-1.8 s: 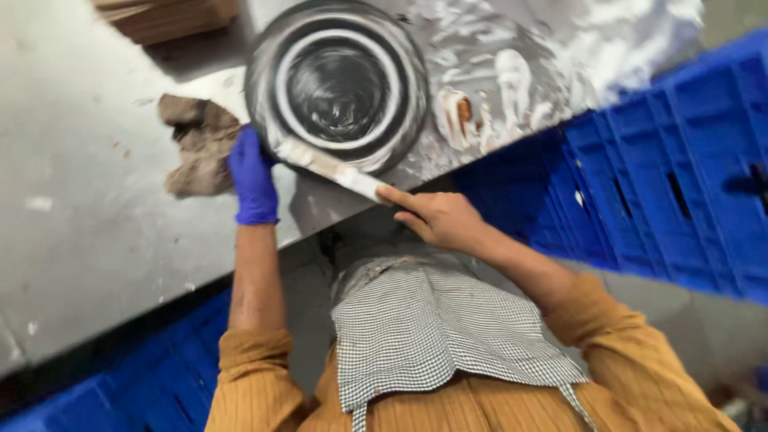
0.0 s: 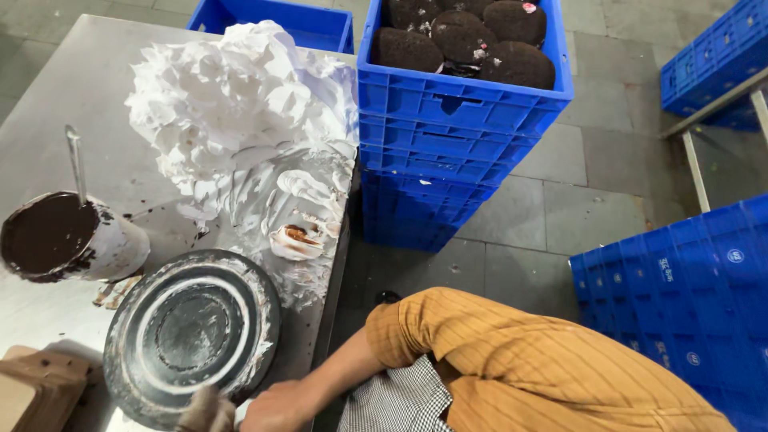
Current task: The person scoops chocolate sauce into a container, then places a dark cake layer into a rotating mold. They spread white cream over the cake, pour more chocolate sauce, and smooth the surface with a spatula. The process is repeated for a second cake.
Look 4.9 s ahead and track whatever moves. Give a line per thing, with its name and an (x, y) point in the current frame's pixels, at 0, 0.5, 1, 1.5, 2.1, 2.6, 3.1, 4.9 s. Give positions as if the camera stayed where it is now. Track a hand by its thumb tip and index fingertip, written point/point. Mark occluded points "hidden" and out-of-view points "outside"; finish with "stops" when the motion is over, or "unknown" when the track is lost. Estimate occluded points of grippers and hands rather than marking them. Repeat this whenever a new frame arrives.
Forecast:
metal icing spatula: (244, 413) outside (600, 125) (547, 79) (562, 83) (528, 90) (494, 92) (483, 93)
dark chocolate cake layer: (406, 52) (406, 52) (406, 52) (406, 52) (406, 52) (406, 52) (389, 67) (398, 59)
right hand: outside (321, 417)/(318, 403) (579, 158)/(585, 145) (580, 118)/(589, 92) (612, 92)/(608, 73) (581, 93)/(578, 80) (527, 97)/(532, 87) (519, 104)/(520, 95)

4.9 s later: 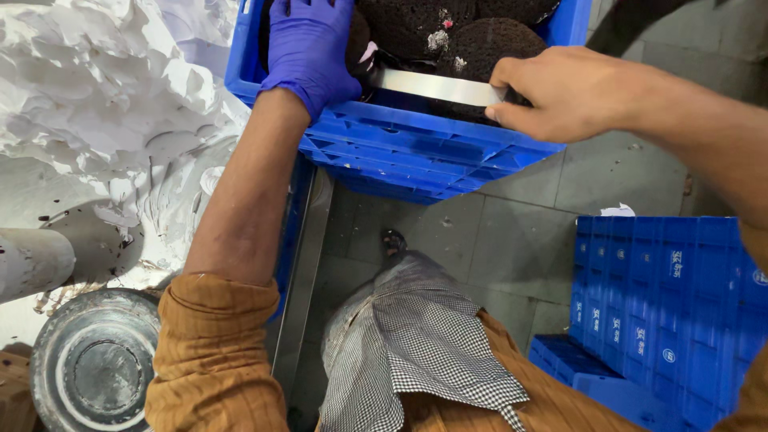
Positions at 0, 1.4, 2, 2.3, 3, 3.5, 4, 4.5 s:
metal icing spatula: (450, 89) (406, 66) (424, 54) (433, 42) outside (236, 49) (193, 242) (213, 238)
dark chocolate cake layer: (314, 36) (322, 14) (317, 9) (338, 5) outside (177, 88) (131, 280) (72, 373)
left hand: (348, 78)/outside (334, 26)/(336, 4) (351, 61)/outside outside (194, 55)/outside (170, 154)/(183, 97) (139, 324)/(143, 280) (160, 360)/(74, 344)
right hand: (498, 117)/(508, 92) (423, 90)/(439, 75) (450, 88)/(463, 54) (460, 71)/(475, 38) (496, 52)/(501, 4) (341, 139)/(282, 96) (255, 268)/(203, 252) (272, 270)/(246, 245)

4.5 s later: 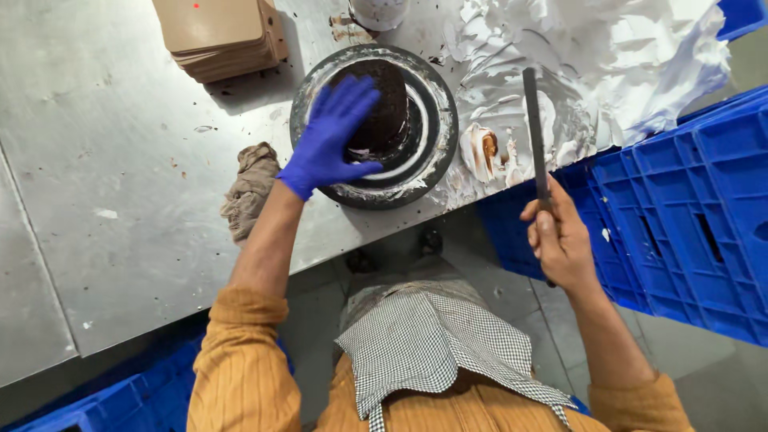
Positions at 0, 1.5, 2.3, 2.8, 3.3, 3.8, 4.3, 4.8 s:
metal icing spatula: (536, 150) (505, 121) (488, 123) (427, 118) (456, 125) (416, 120) (459, 125) (323, 133)
left hand: (378, 164)/(373, 89) (420, 145)/(419, 91) (410, 145)/(402, 93) (330, 109)/(316, 83) (330, 115)/(309, 85) (339, 107)/(309, 82) (231, 157)/(229, 110) (182, 152)/(238, 72)
right hand: (539, 215)/(544, 180) (524, 182)/(515, 143) (507, 172)/(498, 130) (471, 157)/(456, 124) (461, 180)/(449, 146) (477, 162)/(449, 134) (492, 143)/(474, 132) (361, 167)/(362, 172)

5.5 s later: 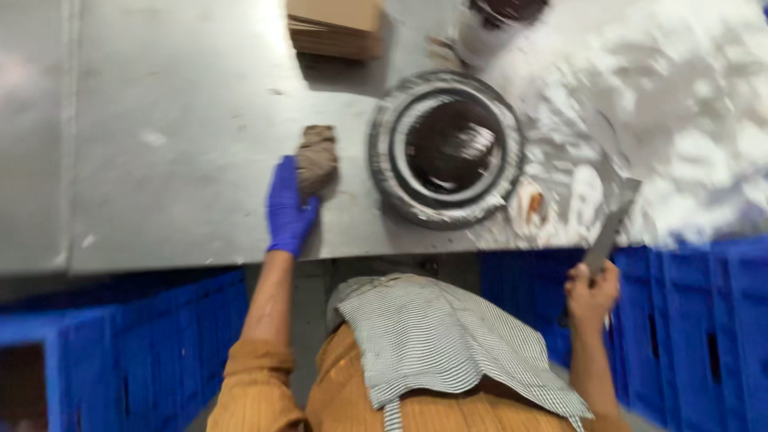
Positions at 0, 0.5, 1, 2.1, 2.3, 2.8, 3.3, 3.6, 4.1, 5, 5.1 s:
metal icing spatula: (608, 234) (608, 220) (612, 296) (398, 220) (523, 193) (611, 269) (529, 231) (590, 233) (602, 249) (585, 180) (510, 186)
brown cloth rag: (316, 162) (312, 150) (303, 172) (283, 170) (305, 182) (303, 188) stops
left hand: (315, 191)/(287, 152) (316, 155)/(313, 140) (308, 160)/(287, 140) (291, 164)/(256, 143) (302, 190)/(266, 147) (356, 176)/(327, 136) (377, 164)/(347, 125) (377, 166)/(343, 126) (365, 164)/(328, 125) (397, 179)/(369, 130) (398, 183)/(371, 133)
right hand: (580, 267)/(590, 261) (567, 258)/(603, 235) (574, 326)/(587, 321) (441, 248)/(442, 240) (528, 241)/(520, 239) (601, 300)/(611, 281) (547, 276)/(545, 250) (585, 250)/(594, 230) (597, 278)/(612, 249) (560, 226)/(576, 195) (507, 229)/(522, 199)

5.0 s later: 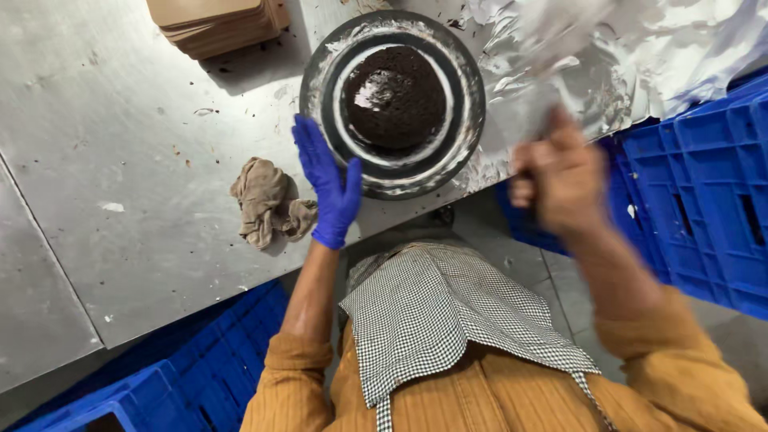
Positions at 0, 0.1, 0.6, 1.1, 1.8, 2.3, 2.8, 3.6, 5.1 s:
metal icing spatula: (552, 84) (476, 117) (685, 85) (667, 51) outside (599, 79) (547, 96) (636, 53) (560, 142)
round black cake turntable: (392, 104) (392, 104) (392, 104) (392, 104) (392, 104) (392, 104) (392, 104) (385, 107) (376, 110)
left hand: (357, 156)/(307, 118) (361, 159)/(310, 120) (349, 159)/(302, 121) (347, 160)/(295, 126) (358, 162)/(306, 124) (350, 157)/(297, 116) (357, 175)/(304, 150) (353, 195)/(364, 193) (353, 196)/(370, 195)
right hand: (538, 147)/(548, 105) (488, 164)/(495, 127) (652, 125)/(683, 93) unknown

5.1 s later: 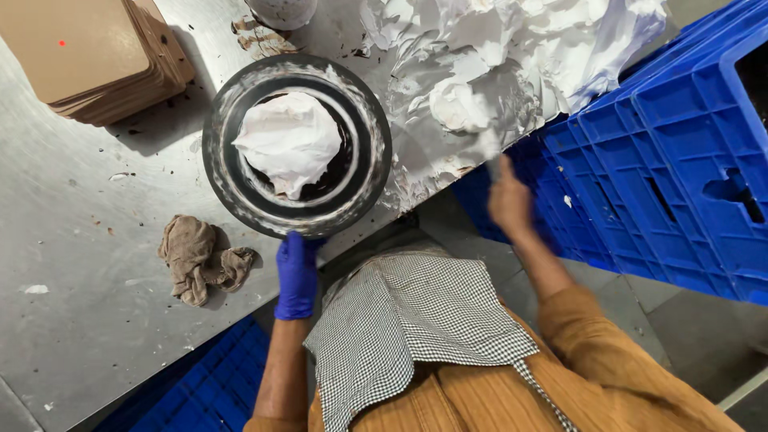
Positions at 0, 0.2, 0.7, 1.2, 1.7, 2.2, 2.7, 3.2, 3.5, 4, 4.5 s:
metal icing spatula: (488, 146) (445, 150) (399, 101) (344, 122) (348, 136) (356, 155) (363, 129) (359, 121) (345, 149) (348, 171) (350, 175)
round black cake turntable: (296, 146) (296, 145) (308, 137) (312, 133) (312, 131) (312, 132) (313, 131) (309, 135) (309, 142) stops
left hand: (293, 231)/(312, 227) (298, 230)/(318, 224) (244, 199)/(258, 192) (237, 177)/(250, 171) (321, 220)/(334, 217) (324, 220)/(337, 219) (312, 219)/(330, 220) (210, 157)/(234, 152) (244, 176)/(258, 175) (362, 250)/(371, 235) (362, 256)/(371, 241)
right hand: (498, 181)/(504, 148) (462, 173)/(458, 146) (452, 154)/(425, 119) (412, 161)/(373, 135) (420, 162)/(379, 137) (416, 173)/(376, 144) (415, 172)/(375, 143) (419, 171)/(381, 141) (407, 204)/(380, 167) (404, 228)/(377, 186) (400, 230)/(374, 188)

